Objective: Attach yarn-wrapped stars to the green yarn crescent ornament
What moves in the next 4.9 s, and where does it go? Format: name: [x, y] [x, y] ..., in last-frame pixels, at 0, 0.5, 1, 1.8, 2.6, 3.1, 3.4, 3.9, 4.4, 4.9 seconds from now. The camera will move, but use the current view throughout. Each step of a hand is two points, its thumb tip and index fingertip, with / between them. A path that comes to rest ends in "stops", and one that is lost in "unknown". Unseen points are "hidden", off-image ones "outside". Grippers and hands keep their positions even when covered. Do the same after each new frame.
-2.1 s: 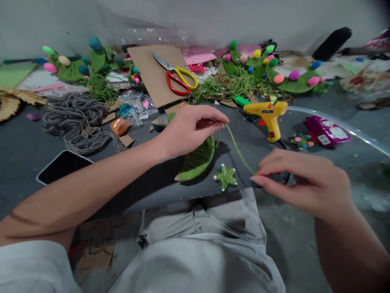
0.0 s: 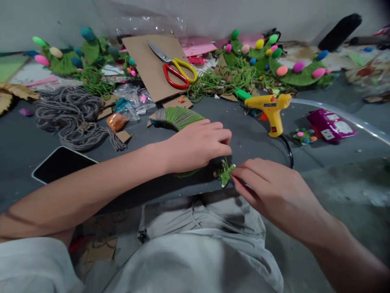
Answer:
left hand: [215, 146]/[223, 155] [214, 151]/[219, 157] [212, 147]/[224, 152] [219, 149]/[222, 155] [217, 150]/[220, 156] [215, 151]/[219, 157] [214, 151]/[218, 158] [213, 150]/[215, 158] [217, 149]/[219, 157] [220, 151]/[235, 154]
right hand: [237, 178]/[235, 180] [240, 179]/[235, 182] [237, 179]/[239, 185] [234, 191]/[227, 179] [234, 191]/[227, 180] [233, 192]/[228, 182] [232, 194]/[226, 183] [232, 198]/[226, 182] [236, 194]/[228, 182] [236, 193]/[227, 181]

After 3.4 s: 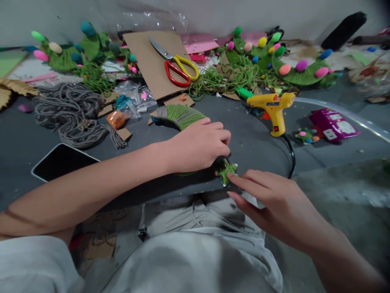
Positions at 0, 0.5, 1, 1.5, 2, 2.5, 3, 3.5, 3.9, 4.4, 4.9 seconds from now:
green yarn strand: [225, 160] [224, 161] [224, 160] [225, 161] [225, 163] hidden hidden hidden hidden [217, 138] [217, 138]
left hand: [216, 150]/[219, 157] [214, 149]/[217, 157] [219, 147]/[221, 156] [222, 150]/[237, 152] [217, 156]/[224, 158] [216, 155]/[221, 158] [218, 157]/[212, 162] [217, 161]/[210, 163] [217, 161]/[211, 162] [199, 100]/[220, 101] [157, 102]/[167, 102]
right hand: [234, 193]/[228, 182] [233, 197]/[227, 181] [238, 193]/[229, 181] [238, 192]/[228, 180] [237, 192]/[228, 180] [236, 191]/[227, 179] [235, 191]/[227, 179] [234, 192]/[227, 180] [234, 192]/[227, 180] [237, 186]/[235, 161] [238, 179]/[230, 159]

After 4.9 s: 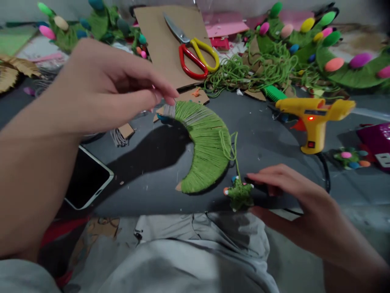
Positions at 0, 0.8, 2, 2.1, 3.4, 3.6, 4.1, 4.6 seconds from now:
green yarn-wrapped crescent: [209, 142] [209, 142] [209, 139] [209, 137] [214, 133] [218, 133] [216, 135] [224, 106]
green yarn star with pom-poms: [352, 159] [352, 159] [358, 168] [356, 170] [280, 160] [278, 160] [274, 161] [280, 161]
left hand: [163, 99]/[175, 99] [157, 111]/[167, 113] [168, 117]/[175, 99] [168, 117]/[174, 99] [173, 116]/[177, 99] [173, 117]/[177, 101] [183, 121]/[189, 100] [174, 94]/[176, 74]
right hand: [251, 204]/[245, 179] [353, 168]/[358, 165] [329, 171]/[376, 146] [327, 174]/[374, 149] [268, 170]/[282, 137] [266, 170]/[278, 137] [262, 170]/[274, 139] [270, 170]/[280, 140]

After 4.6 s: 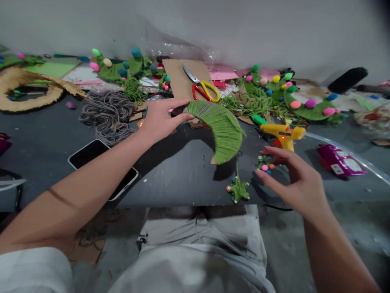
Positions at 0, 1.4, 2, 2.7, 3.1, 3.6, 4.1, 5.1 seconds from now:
green yarn-wrapped crescent: [224, 126] [207, 136] stops
green yarn star with pom-poms: [265, 164] [259, 172] [217, 181] [210, 184] [216, 183] [213, 184] stops
left hand: [191, 116]/[194, 104] [184, 125]/[185, 112] [180, 124]/[183, 111] [180, 125]/[182, 112] [180, 125]/[183, 112] [180, 126]/[183, 113] [177, 118]/[180, 109] [172, 113]/[178, 108]
right hand: [259, 171]/[263, 149] [253, 180]/[256, 158] [214, 187]/[208, 172] [212, 192]/[210, 185] [220, 196]/[215, 172] [211, 191]/[213, 174] [235, 159]/[231, 151] [218, 93]/[217, 94]

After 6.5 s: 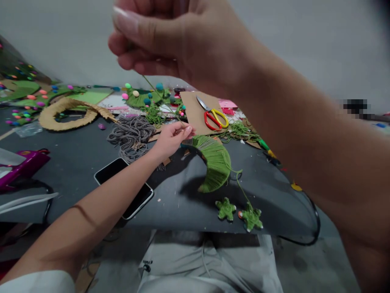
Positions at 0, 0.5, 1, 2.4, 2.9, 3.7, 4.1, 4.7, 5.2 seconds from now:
red and yellow scissors: [212, 116] [212, 116] [212, 116] [212, 116] [209, 115] [230, 124] [208, 140] [228, 120] [213, 117]
green yarn strand: [155, 91] [196, 62] [228, 88] [217, 106] [172, 149] [173, 148] [172, 146] [165, 110] [177, 112]
left hand: [196, 128]/[194, 131] [195, 127]/[193, 131] [197, 146]/[196, 153] [191, 125]/[186, 130] [183, 126]/[177, 134] [173, 119]/[172, 120] [173, 117]/[172, 117] [155, 97]/[158, 99] [170, 107]/[174, 105]

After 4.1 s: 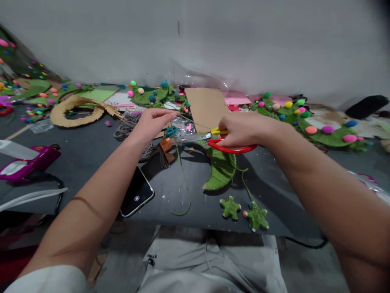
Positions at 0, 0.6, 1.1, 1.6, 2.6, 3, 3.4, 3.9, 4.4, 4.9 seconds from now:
red and yellow scissors: [213, 138] [235, 117] [218, 113] stops
green yarn strand: [177, 142] [170, 106] [182, 108] [187, 113] [201, 128] [202, 138] [205, 130] [207, 140] [206, 139] [207, 135]
left hand: [178, 114]/[177, 114] [161, 93]/[164, 95] [175, 103]/[179, 101] [183, 108]/[188, 104] [200, 129]/[202, 119] [208, 138]/[207, 139] [203, 133]/[200, 137] [201, 146]/[201, 145] [198, 134]/[193, 144] [200, 136]/[196, 133]
right hand: [216, 146]/[228, 141] [228, 127]/[247, 127] [220, 119]/[222, 117] [181, 129]/[180, 123] [195, 126]/[216, 138] [200, 128]/[209, 144] [208, 127]/[219, 141] [214, 139]/[209, 135] [219, 144]/[212, 145] [218, 141]/[222, 148]

